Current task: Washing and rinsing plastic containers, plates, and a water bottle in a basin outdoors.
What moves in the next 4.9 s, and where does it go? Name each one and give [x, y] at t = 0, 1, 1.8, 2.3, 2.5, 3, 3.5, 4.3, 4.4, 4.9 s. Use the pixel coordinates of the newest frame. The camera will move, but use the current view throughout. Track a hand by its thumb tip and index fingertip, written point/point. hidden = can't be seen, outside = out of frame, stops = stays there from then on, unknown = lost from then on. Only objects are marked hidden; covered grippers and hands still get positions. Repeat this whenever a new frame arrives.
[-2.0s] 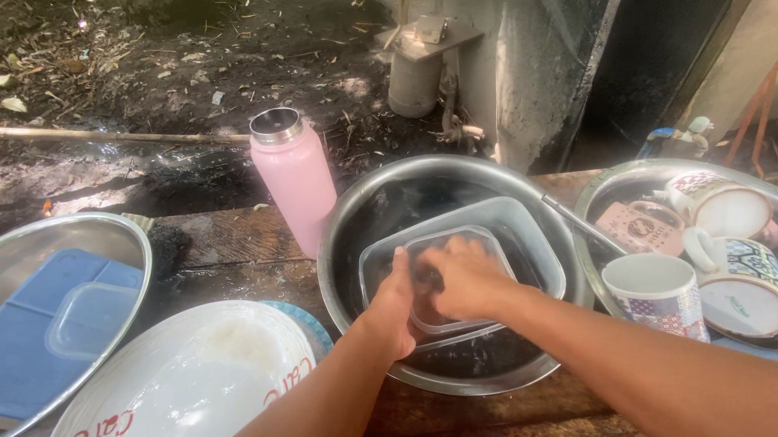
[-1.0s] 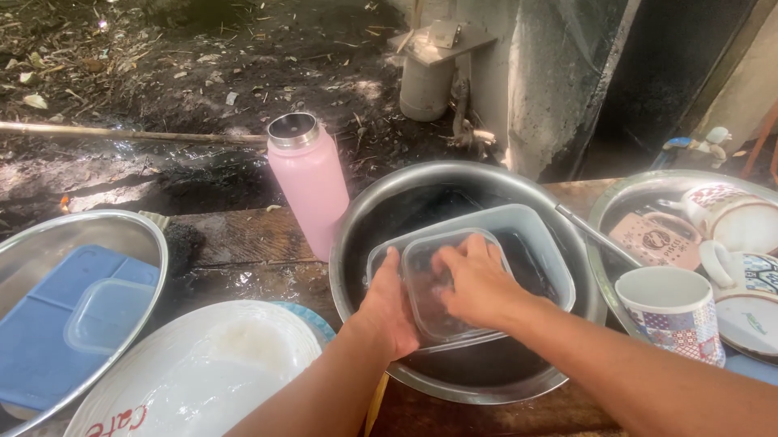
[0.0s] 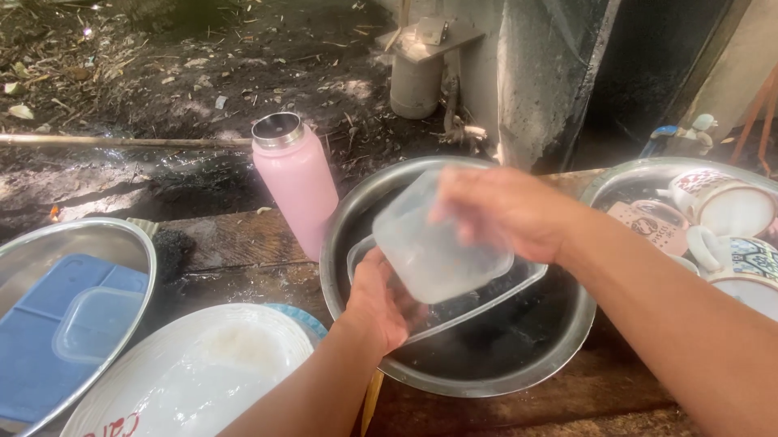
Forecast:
small square clear plastic container: [440, 240] [433, 203] [279, 204] [73, 297] [97, 291] [65, 304] stops
large rectangular clear plastic container: [450, 282] [450, 282] [450, 282] [428, 287] [445, 280] [455, 250] [466, 243] [465, 238] [460, 240] [443, 237]
left hand: [383, 241]/[416, 252] [379, 172]/[394, 197] [199, 224]/[228, 203] outside/[28, 294] [69, 293]/[34, 322] [388, 288]/[397, 274] [417, 270]/[416, 261] [425, 251]/[429, 271] [418, 250]/[428, 274] [411, 247]/[417, 260]
right hand: [438, 202]/[430, 222] [510, 189]/[477, 179] [417, 166]/[401, 203] [393, 207]/[387, 233] [391, 227]/[401, 240] [413, 297]/[414, 264] [455, 295]/[438, 266] [426, 269]/[413, 241] [425, 270]/[419, 259] [447, 275]/[443, 243]

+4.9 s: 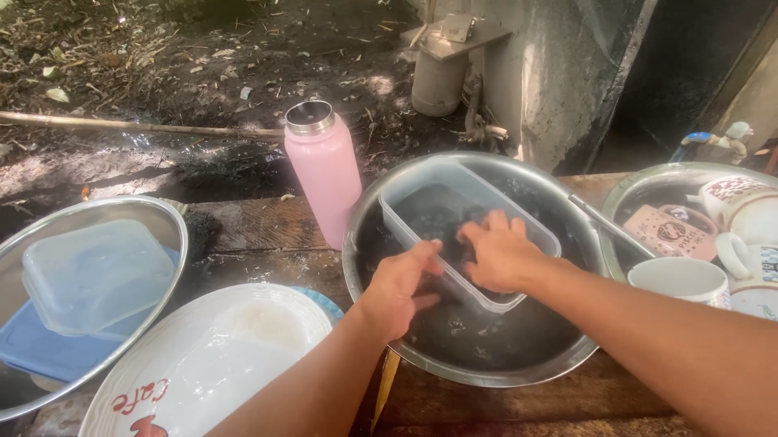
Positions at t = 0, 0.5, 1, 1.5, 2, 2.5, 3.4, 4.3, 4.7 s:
large rectangular clear plastic container: [468, 233] [470, 245] [467, 251] [467, 242] [462, 246] [479, 225] [471, 252] [457, 245] [462, 248]
left hand: [431, 244]/[435, 258] [421, 233]/[435, 257] [412, 227]/[432, 258] [406, 250]/[427, 264] [407, 249]/[426, 258] [387, 247]/[420, 260] [400, 231]/[419, 248] [392, 228]/[415, 262] [386, 236]/[406, 252]
right hand: [464, 274]/[461, 243] [450, 282]/[448, 261] [440, 295]/[422, 261] [447, 303]/[424, 252] [399, 252]/[393, 267] [451, 295]/[433, 256] [527, 231]/[511, 239] [511, 222]/[511, 226] [560, 209]/[529, 199]

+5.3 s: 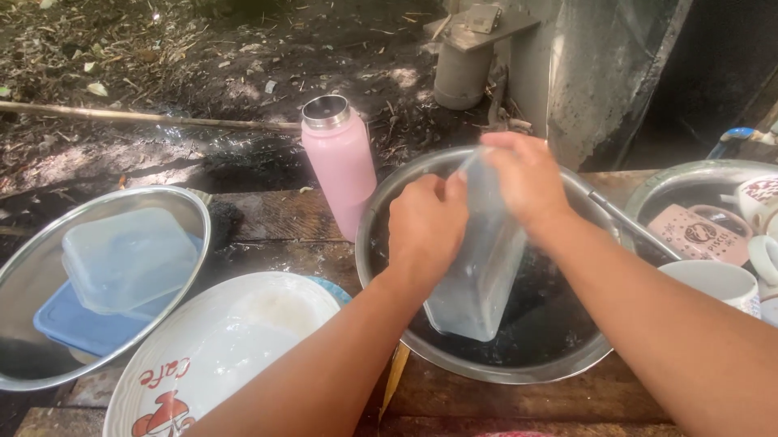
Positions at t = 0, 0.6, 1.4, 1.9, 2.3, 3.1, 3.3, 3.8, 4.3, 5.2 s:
large rectangular clear plastic container: [479, 248] [441, 206] [148, 223] [133, 250] [116, 267] stops
black plastic food tray: hidden [464, 296] [464, 296] [464, 296] [464, 296] [465, 271] [469, 276] [474, 255] [480, 248] [479, 249]
left hand: [456, 174]/[447, 194] [370, 182]/[379, 210] [91, 237]/[136, 221] [133, 221]/[96, 238] [181, 239]/[162, 209] [430, 285]/[407, 233] [426, 256]/[407, 253] [424, 218]/[445, 247] [416, 224]/[445, 249] [418, 224]/[451, 250]
right hand: [490, 155]/[490, 141] [548, 151]/[501, 157] [217, 245]/[270, 186] [183, 280]/[208, 229] [251, 256]/[254, 241] [468, 300]/[470, 247] [468, 274]/[484, 235] [444, 257]/[443, 225] [440, 271]/[430, 248] [463, 258]/[467, 237]

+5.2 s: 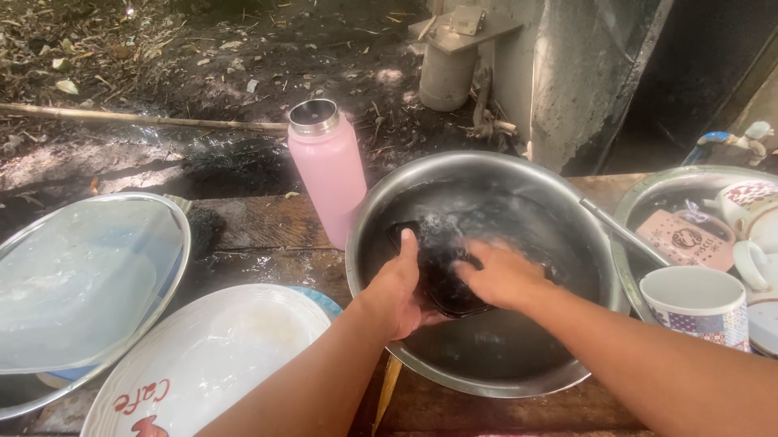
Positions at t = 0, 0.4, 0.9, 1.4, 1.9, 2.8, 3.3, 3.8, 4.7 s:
black plastic food tray: [468, 261] [472, 259] [462, 256] [464, 252] [464, 258] [472, 235] [463, 262] [467, 269] [469, 266]
left hand: [405, 232]/[439, 257] [406, 229]/[433, 254] [408, 231]/[432, 254] [404, 232]/[433, 252] [409, 236]/[439, 255] [397, 224]/[403, 253] [411, 234]/[427, 251] [398, 249]/[425, 256] [398, 247]/[416, 260]
right hand: [451, 267]/[454, 243] [460, 269]/[461, 242] [445, 275]/[441, 240] [434, 283]/[426, 251] [441, 267]/[441, 242] [476, 196]/[497, 167] [452, 253]/[450, 225] [441, 264]/[430, 237] [483, 248]/[481, 224]

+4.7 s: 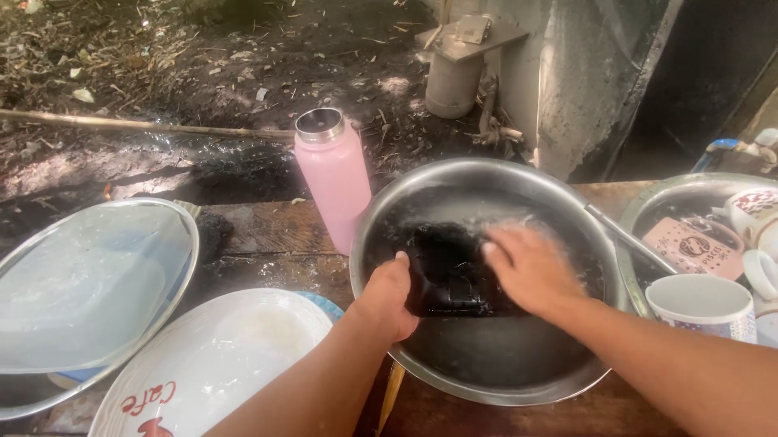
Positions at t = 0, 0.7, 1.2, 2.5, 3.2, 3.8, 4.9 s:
black plastic food tray: [468, 269] [473, 275] [471, 271] [464, 267] [464, 261] [469, 273] [450, 253]
left hand: [400, 251]/[418, 264] [400, 256]/[401, 273] [397, 245]/[398, 270] [400, 243]/[407, 272] [390, 241]/[394, 259] [396, 249]/[397, 256] [387, 214]/[410, 262]
right hand: [484, 252]/[482, 228] [435, 273]/[426, 242] [448, 262]/[441, 234] [514, 247]/[555, 250] [542, 252]/[548, 258] [462, 269]/[449, 236] [521, 229]/[532, 233]

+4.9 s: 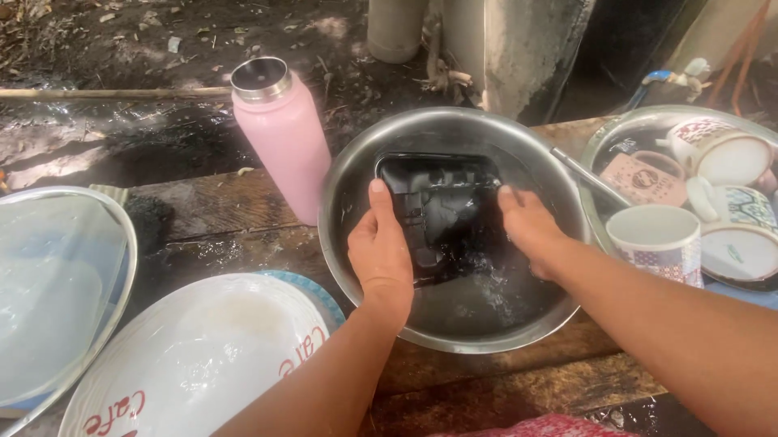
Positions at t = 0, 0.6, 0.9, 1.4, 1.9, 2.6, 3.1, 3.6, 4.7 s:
black plastic food tray: [440, 218] [406, 205] [402, 219] [410, 238] [405, 245] [415, 241] [295, 239] outside outside
white plate with red Cafe print: [197, 370] [197, 370] [197, 370] [197, 370] [197, 370] [197, 370] [197, 370] [197, 370] [263, 380]
left hand: [375, 182]/[402, 233] [374, 215]/[340, 223] [363, 227]/[344, 237] [326, 233]/[337, 247] [259, 210]/[290, 232] [345, 198]/[351, 195] [135, 252]/[179, 235] outside [180, 387]/[158, 406]
right hand: [508, 187]/[514, 190] [501, 154]/[495, 184] [501, 159]/[491, 191] [446, 206]/[491, 204] [477, 194]/[484, 214] [465, 178]/[478, 199] [442, 182]/[423, 205] [386, 217]/[377, 232] [336, 276]/[339, 265]

